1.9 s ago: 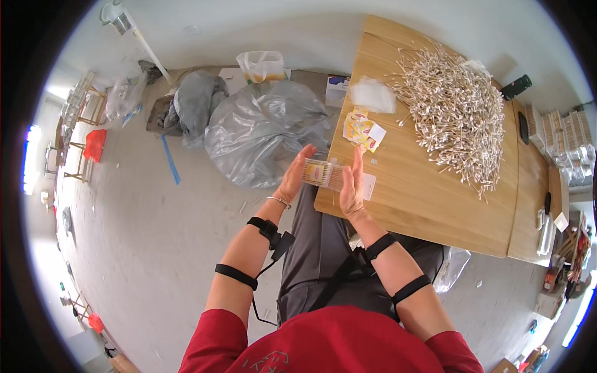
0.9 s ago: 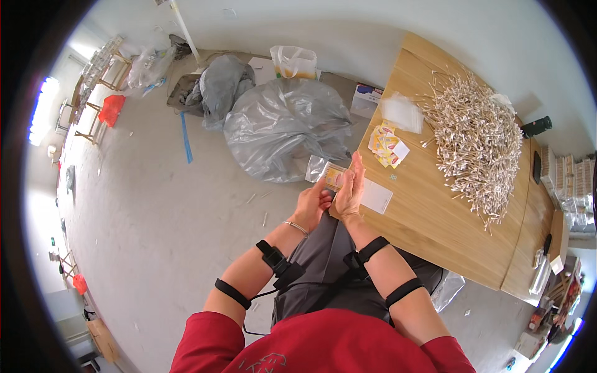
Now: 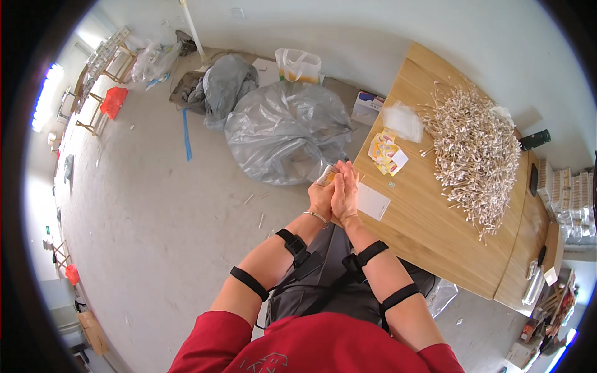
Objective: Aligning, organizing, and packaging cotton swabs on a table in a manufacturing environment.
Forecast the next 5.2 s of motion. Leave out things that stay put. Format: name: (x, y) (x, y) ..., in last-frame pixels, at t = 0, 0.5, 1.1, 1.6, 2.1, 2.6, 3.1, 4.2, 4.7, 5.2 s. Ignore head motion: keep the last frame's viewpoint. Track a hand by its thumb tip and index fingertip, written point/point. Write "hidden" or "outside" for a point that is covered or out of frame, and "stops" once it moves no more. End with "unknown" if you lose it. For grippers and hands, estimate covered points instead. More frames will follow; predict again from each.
clear packet of cotton swabs with yellow label: (328, 176) (329, 177) (327, 175) (328, 178) (327, 174) (328, 178) (333, 177) (364, 190) (382, 212) (400, 234)
left hand: (343, 175)/(340, 175) (338, 181)/(337, 184) (336, 178)/(337, 177) (324, 167)/(327, 171) (334, 174)/(335, 178) (332, 182)/(334, 175) (335, 168)/(336, 175) (363, 184)/(366, 184) (401, 266)/(410, 256) (406, 251)/(410, 248)
right hand: (338, 174)/(338, 163) (339, 175)/(340, 163) (339, 172)/(341, 162) (340, 174)/(342, 161) (339, 175)/(340, 161) (341, 177)/(343, 159) (338, 180)/(349, 158) (391, 169)/(377, 180) (388, 239)/(386, 223) (412, 244)/(415, 237)

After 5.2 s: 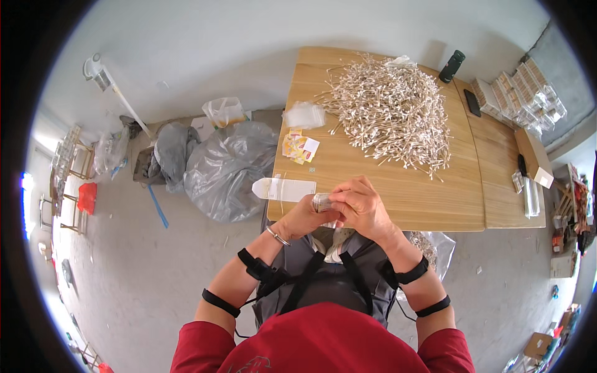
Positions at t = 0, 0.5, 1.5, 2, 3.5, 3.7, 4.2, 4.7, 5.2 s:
clear packet of cotton swabs with yellow label: (322, 202) (324, 201) (333, 200) (341, 201) stops
left hand: (339, 215)/(342, 211) (337, 213)/(337, 208) (343, 211)/(346, 201) (338, 198)/(338, 198) (336, 204)/(339, 196) (339, 204)/(340, 195) (338, 209)/(337, 203) (342, 208)/(342, 198) (338, 204)/(339, 197)
right hand: (337, 206)/(333, 198) (336, 207)/(340, 202) (342, 198)/(342, 195) (347, 198)/(348, 199) (351, 204)/(348, 198) (347, 203)/(348, 194) (344, 209)/(345, 201) (344, 208)/(342, 197) (346, 205)/(345, 195)

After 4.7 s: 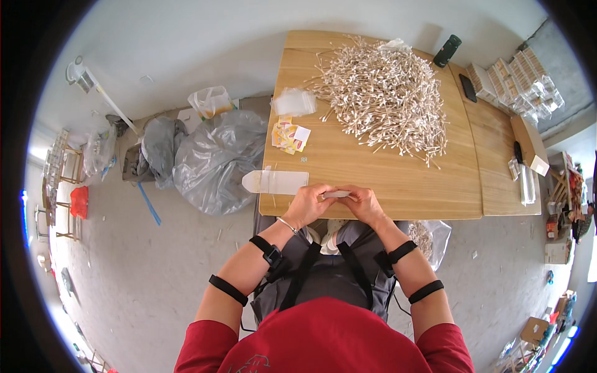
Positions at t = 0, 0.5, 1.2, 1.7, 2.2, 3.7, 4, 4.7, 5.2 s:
left hand: (335, 199)/(335, 189) (331, 195)/(332, 188) (327, 198)/(334, 191) (333, 189)/(330, 187) (331, 186)/(331, 188) (329, 191)/(327, 186) (331, 192)/(329, 186) (334, 187)/(331, 184) (336, 186)/(335, 191)
right hand: (337, 199)/(335, 188) (340, 195)/(338, 185) (347, 197)/(344, 188) (338, 190)/(342, 186) (341, 186)/(340, 188) (337, 191)/(341, 187) (336, 191)/(338, 186) (341, 190)/(342, 184) (345, 183)/(341, 188)

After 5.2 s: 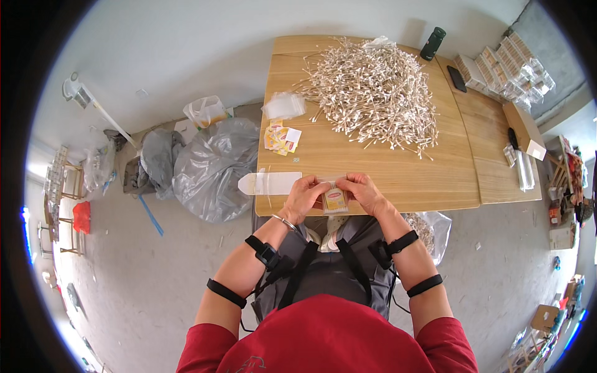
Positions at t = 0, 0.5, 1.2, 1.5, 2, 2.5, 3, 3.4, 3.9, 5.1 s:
clear packet of cotton swabs with yellow label: (335, 199) (330, 192) (330, 190) (331, 190) (333, 202) (337, 214) (510, 171) stops
small empty clear plastic bag: hidden hidden hidden hidden hidden hidden hidden hidden (281, 111) (259, 149)
left hand: (329, 184)/(329, 188) (325, 193)/(325, 188) (323, 184)/(324, 186) (326, 188)/(327, 186) (321, 190)/(323, 185) (316, 201)/(319, 188) (309, 195)/(309, 187) (303, 182)/(303, 180) (311, 189)/(311, 184) (260, 158)/(262, 159)
right hand: (338, 180)/(335, 186) (333, 193)/(332, 186) (336, 187)/(334, 186) (340, 186)/(338, 183) (340, 186)/(339, 185) (348, 202)/(348, 205) (432, 182)/(429, 183) (365, 156)/(363, 158) (295, 121)/(290, 109) (269, 144)/(269, 152)

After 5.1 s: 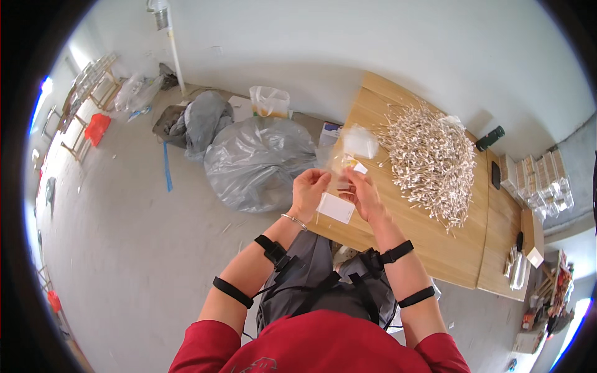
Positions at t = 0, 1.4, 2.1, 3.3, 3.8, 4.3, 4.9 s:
small empty clear plastic bag: (334, 168) (299, 181) (292, 180) (303, 185) (300, 189) (293, 187) (291, 206)
left hand: (331, 176)/(330, 177) (299, 187)/(300, 182) (298, 189)/(297, 182) (295, 187)/(295, 188) (289, 190)/(286, 186) (291, 193)/(281, 186) (288, 207)/(279, 203)
right hand: (347, 169)/(341, 175) (306, 181)/(305, 185) (303, 179)/(303, 186) (299, 184)/(302, 191) (303, 190)/(309, 188) (304, 194)/(307, 194) (301, 202)/(303, 203)

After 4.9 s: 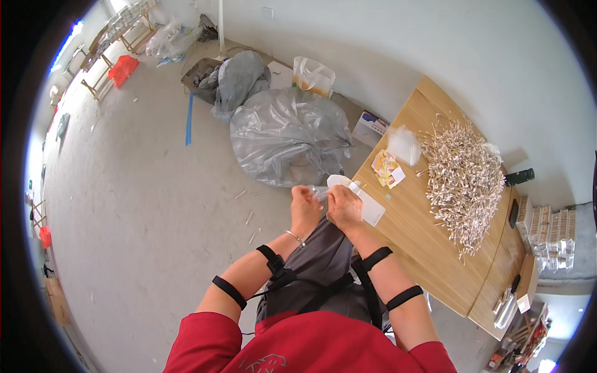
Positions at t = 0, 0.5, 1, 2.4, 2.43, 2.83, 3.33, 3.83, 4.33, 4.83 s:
small empty clear plastic bag: (319, 194) (307, 170) (324, 174) (329, 175) (329, 177) (332, 177) (335, 183) (342, 184) (347, 188) (347, 188)
bunch of loose cotton swabs: hidden hidden hidden hidden hidden hidden hidden hidden (450, 230) (425, 215)
left hand: (315, 194)/(306, 187) (307, 168)/(309, 166) (325, 178)/(320, 171) (332, 186)/(321, 176) (332, 186)/(321, 178) (336, 193)/(328, 186) (336, 193)/(329, 185) (335, 200)/(335, 175) (381, 226)/(389, 208) (379, 224)/(387, 209)
right hand: (331, 193)/(333, 194) (326, 172)/(327, 172) (342, 175)/(342, 174) (340, 176)/(343, 178) (340, 176)/(343, 179) (347, 178)/(348, 180) (348, 178)/(348, 181) (397, 206)/(400, 202) (445, 227)/(458, 229) (435, 221)/(443, 218)

